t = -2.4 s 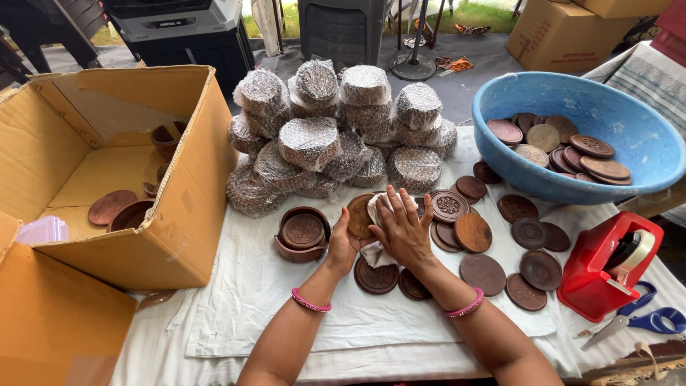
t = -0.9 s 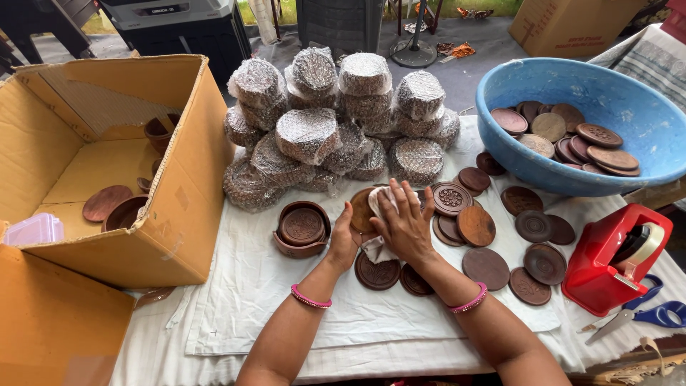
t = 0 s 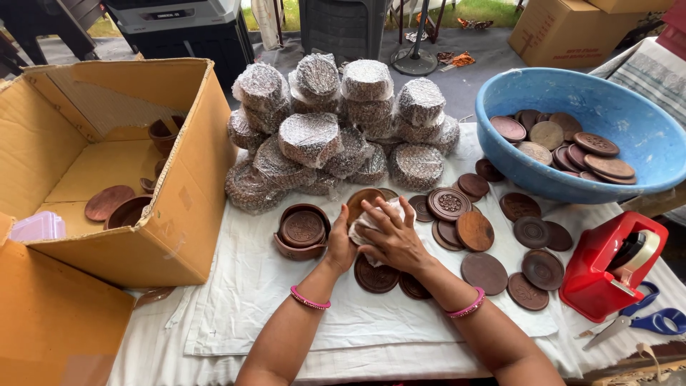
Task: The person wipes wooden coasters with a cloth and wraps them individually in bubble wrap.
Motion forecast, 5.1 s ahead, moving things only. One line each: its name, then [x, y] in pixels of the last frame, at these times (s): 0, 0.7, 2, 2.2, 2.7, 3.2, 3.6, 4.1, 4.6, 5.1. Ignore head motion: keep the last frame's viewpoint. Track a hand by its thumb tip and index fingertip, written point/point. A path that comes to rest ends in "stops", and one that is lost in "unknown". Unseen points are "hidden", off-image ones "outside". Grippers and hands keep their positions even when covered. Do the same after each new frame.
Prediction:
left hand: [343, 205]/[368, 202] [340, 206]/[365, 199] [339, 206]/[364, 200] [334, 206]/[360, 200] [344, 208]/[367, 203] [350, 210]/[373, 207] [335, 206]/[360, 199] [332, 206]/[355, 199] [338, 207]/[363, 201] [347, 209]/[371, 202]
right hand: [358, 250]/[358, 226] [372, 226]/[384, 201] [372, 226]/[382, 204] [360, 254]/[357, 228] [359, 251]/[357, 230] [360, 248]/[360, 219] [370, 230]/[379, 205] [363, 248]/[362, 227] [360, 252]/[356, 226] [371, 228]/[379, 196]

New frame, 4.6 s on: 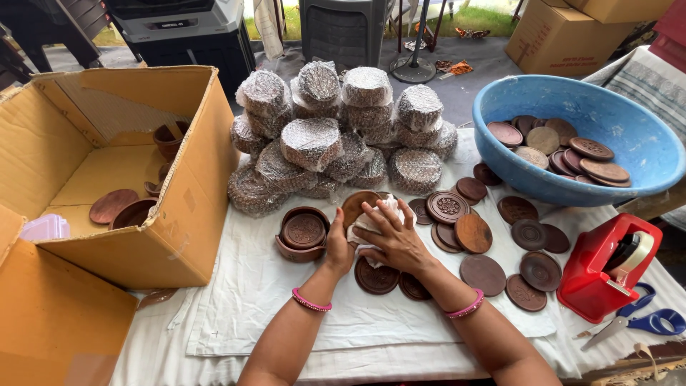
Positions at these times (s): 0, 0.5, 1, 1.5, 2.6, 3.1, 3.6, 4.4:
left hand: [338, 209]/[362, 203] [347, 211]/[370, 205] [335, 209]/[360, 202] [337, 211]/[362, 204] [348, 212]/[369, 207] [348, 213]/[372, 213] [343, 212]/[367, 205] [338, 212]/[362, 207]
right hand: [360, 254]/[355, 228] [370, 230]/[377, 198] [368, 232]/[372, 201] [360, 248]/[358, 220] [367, 237]/[366, 208] [362, 244]/[361, 215] [372, 228]/[377, 202] [360, 253]/[358, 230]

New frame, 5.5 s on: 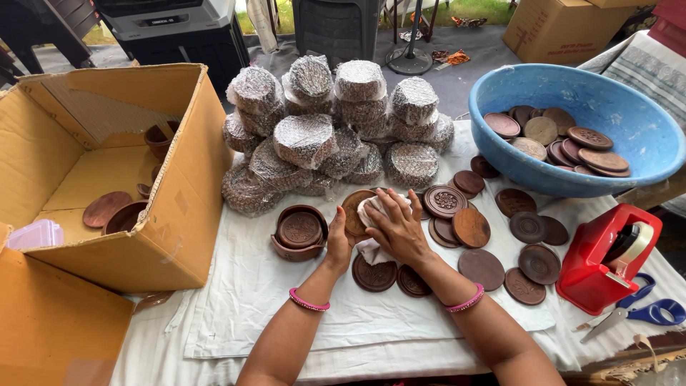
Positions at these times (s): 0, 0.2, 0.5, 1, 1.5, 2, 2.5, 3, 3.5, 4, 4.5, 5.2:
plain golden-brown wooden coaster: [359, 212] [358, 212] [361, 215] [363, 217] [359, 210] [347, 201] [303, 228] [307, 231] [348, 238] [351, 238] [349, 235] [348, 233]
white wiping cloth: [373, 228] [372, 228] [372, 229] [375, 224] [375, 228] [373, 230] [379, 235] [389, 207] [493, 200] stops
round wooden coaster holder: [299, 233] [299, 233] [299, 233] [299, 233] [299, 233] [299, 233] [305, 237] [308, 238] [351, 241] [355, 242] [351, 238] [348, 246]
translucent plastic wrap sheet: hidden hidden hidden hidden hidden hidden hidden hidden hidden hidden outside [611, 260]
left hand: [336, 207]/[359, 201] [336, 207]/[360, 201] [341, 207]/[363, 202] [345, 208]/[369, 205] [336, 206]/[360, 200] [331, 199]/[337, 185] [298, 218]/[288, 203] [324, 259]/[294, 193] [356, 271]/[333, 198] [352, 269]/[328, 199] [350, 266]/[325, 199] [414, 274]/[411, 218]
right hand: [367, 230]/[366, 206] [364, 232]/[363, 209] [366, 228]/[367, 205] [368, 228]/[370, 199] [369, 226]/[376, 201] [371, 232]/[357, 217] [369, 236]/[363, 217] [397, 206]/[397, 200] [599, 230]/[610, 224] outside outside [657, 248]/[666, 225]

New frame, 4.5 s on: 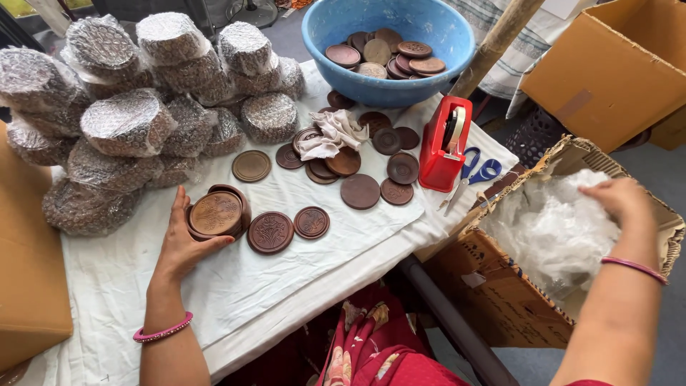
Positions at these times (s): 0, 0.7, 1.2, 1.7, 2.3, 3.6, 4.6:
plain golden-brown wooden coaster: [215, 212] [201, 209] stops
round wooden coaster holder: [220, 214] [168, 223] stops
translucent plastic wrap sheet: [579, 198] [418, 149] [234, 182] [167, 168] [162, 174] [217, 206] [227, 193]
left hand: [232, 241]/[178, 186] [282, 224]/[260, 173] [190, 203]/[174, 192] [145, 210]/[131, 194] [149, 204]/[131, 195] [185, 208]/[176, 187] [180, 203]/[178, 197]
right hand: [579, 193]/[592, 196] [442, 128]/[441, 107] [271, 146]/[267, 135] [293, 184]/[287, 166] [280, 160]/[276, 143] [233, 215]/[221, 163] [254, 196]/[247, 191]

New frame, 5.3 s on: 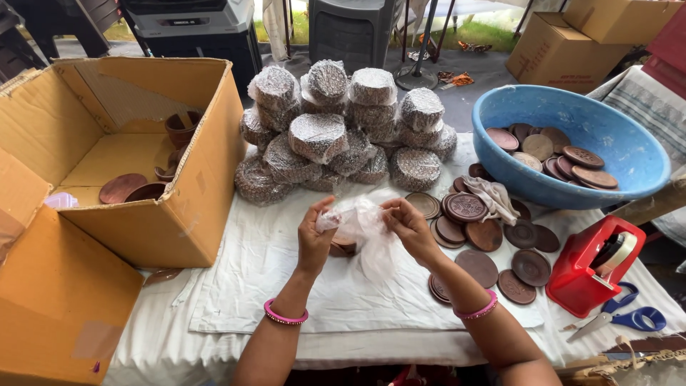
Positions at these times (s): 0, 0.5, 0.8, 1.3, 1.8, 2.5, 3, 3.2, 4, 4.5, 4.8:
translucent plastic wrap sheet: [364, 227] [375, 236] [366, 217] [369, 219] [359, 227] [363, 265] [363, 263] [364, 261] [358, 240] [365, 227] [357, 226]
left hand: [342, 222]/[328, 202] [336, 221]/[336, 224] [335, 235]/[334, 214] [368, 243]/[359, 226] [322, 219]/[327, 222] [369, 254]/[365, 224] [347, 243]/[349, 235] [354, 246]/[353, 237] [309, 213]/[304, 223] [368, 252]/[352, 214] [337, 229]/[327, 229]
right hand: [385, 217]/[383, 215] [394, 213]/[396, 216] [377, 252]/[386, 232] [362, 257]/[375, 221] [375, 240]/[377, 236] [375, 249]/[372, 244] [370, 251]/[378, 246] [366, 257]/[376, 253] [418, 208]/[413, 204] [403, 213]/[403, 200] [385, 248]/[406, 188]

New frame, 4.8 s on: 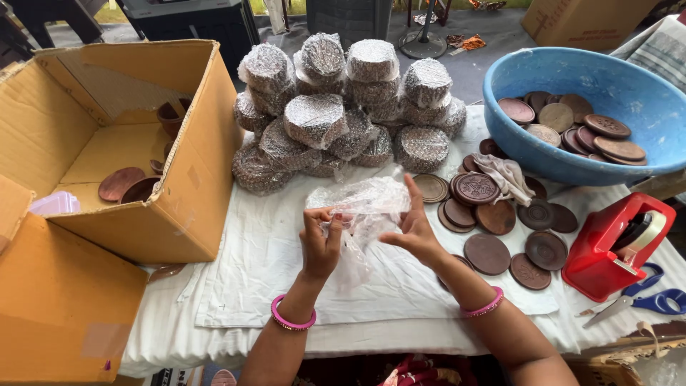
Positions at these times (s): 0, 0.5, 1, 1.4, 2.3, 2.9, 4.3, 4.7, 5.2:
translucent plastic wrap sheet: [360, 214] [368, 209] [339, 213] [363, 190] [338, 228] [334, 225] [358, 197] [351, 204] [329, 211]
left hand: [340, 218]/[329, 218] [348, 223]/[336, 214] [308, 211]/[303, 201] [315, 211]/[298, 187] [321, 217]/[325, 225] [311, 205]/[297, 187] [355, 227]/[354, 225] [365, 240]/[372, 224] [287, 199]/[287, 198]
right hand: [390, 237]/[411, 172] [410, 207]/[423, 198] [368, 234]/[370, 211] [405, 206]/[407, 194] [369, 265]/[360, 244] [371, 247]/[363, 232] [404, 234]/[442, 224] [376, 237]/[378, 230] [376, 249]/[402, 244]

